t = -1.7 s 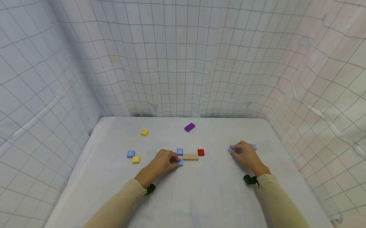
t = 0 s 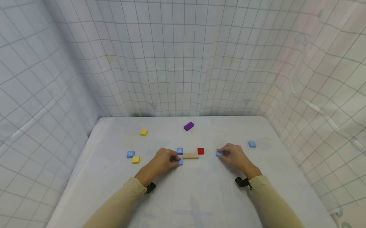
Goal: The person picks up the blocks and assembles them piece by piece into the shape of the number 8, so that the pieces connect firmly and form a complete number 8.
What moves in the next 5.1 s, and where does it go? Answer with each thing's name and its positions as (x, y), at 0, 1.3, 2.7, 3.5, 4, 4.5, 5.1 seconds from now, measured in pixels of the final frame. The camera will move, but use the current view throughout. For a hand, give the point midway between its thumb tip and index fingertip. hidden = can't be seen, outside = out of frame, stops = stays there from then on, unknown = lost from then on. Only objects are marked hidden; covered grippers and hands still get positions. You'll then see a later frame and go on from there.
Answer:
light blue square tile: (219, 154) (208, 159) (201, 161) stops
right hand: (213, 154) (202, 161) (196, 162) (195, 162) (196, 162) (198, 160) (208, 154)

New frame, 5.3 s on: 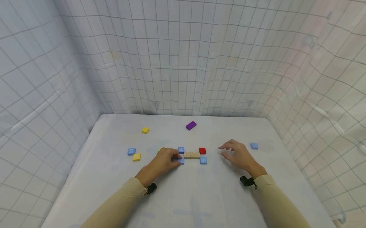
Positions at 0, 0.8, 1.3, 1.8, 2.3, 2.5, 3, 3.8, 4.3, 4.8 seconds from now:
light blue square tile: (254, 146) (254, 146) (254, 146) (256, 147) (252, 149) (250, 149) (242, 153) (233, 159) (227, 162) (221, 165)
right hand: (215, 151) (236, 145) (243, 146) (246, 147) (245, 148) (242, 150) (236, 154) (227, 160) (220, 163) (214, 167)

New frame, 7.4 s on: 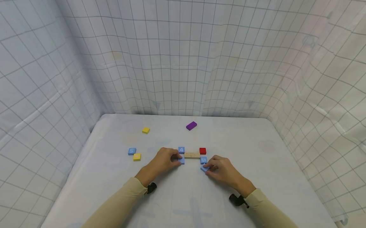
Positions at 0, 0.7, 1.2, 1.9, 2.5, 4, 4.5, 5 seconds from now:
yellow square tile: (137, 157) (137, 157) (137, 157) (137, 157) (137, 157) (146, 163) (154, 167) (165, 169)
left hand: (175, 160) (175, 161) (175, 160) (165, 152) (141, 155) (142, 163) (150, 169) (160, 170)

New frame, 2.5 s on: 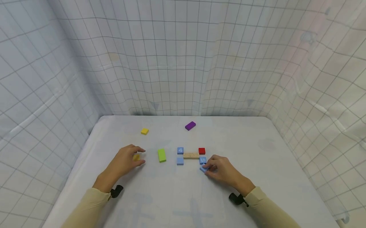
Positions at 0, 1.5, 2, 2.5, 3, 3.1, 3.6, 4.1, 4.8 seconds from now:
yellow square tile: (136, 158) (145, 164) (153, 169) (164, 170) (172, 171) (174, 171) (178, 170) stops
left hand: (140, 157) (140, 165) (149, 170) (159, 172) (167, 172) (168, 172) (172, 172) stops

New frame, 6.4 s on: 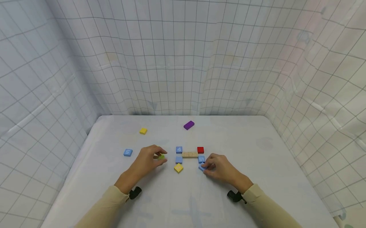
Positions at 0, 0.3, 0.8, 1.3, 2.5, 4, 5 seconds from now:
lime green rectangular block: (161, 156) (161, 156) (161, 156) (161, 157) (163, 169) (186, 181) (190, 172)
left hand: (160, 157) (153, 153) (155, 154) (156, 157) (159, 171) (179, 182) (185, 173)

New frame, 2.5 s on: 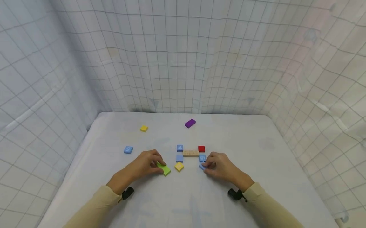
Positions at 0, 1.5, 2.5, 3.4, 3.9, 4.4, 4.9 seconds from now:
lime green rectangular block: (164, 168) (186, 180) (191, 171) stops
left hand: (159, 169) (180, 181) (185, 172) (185, 170) (185, 170) (183, 168) (173, 168)

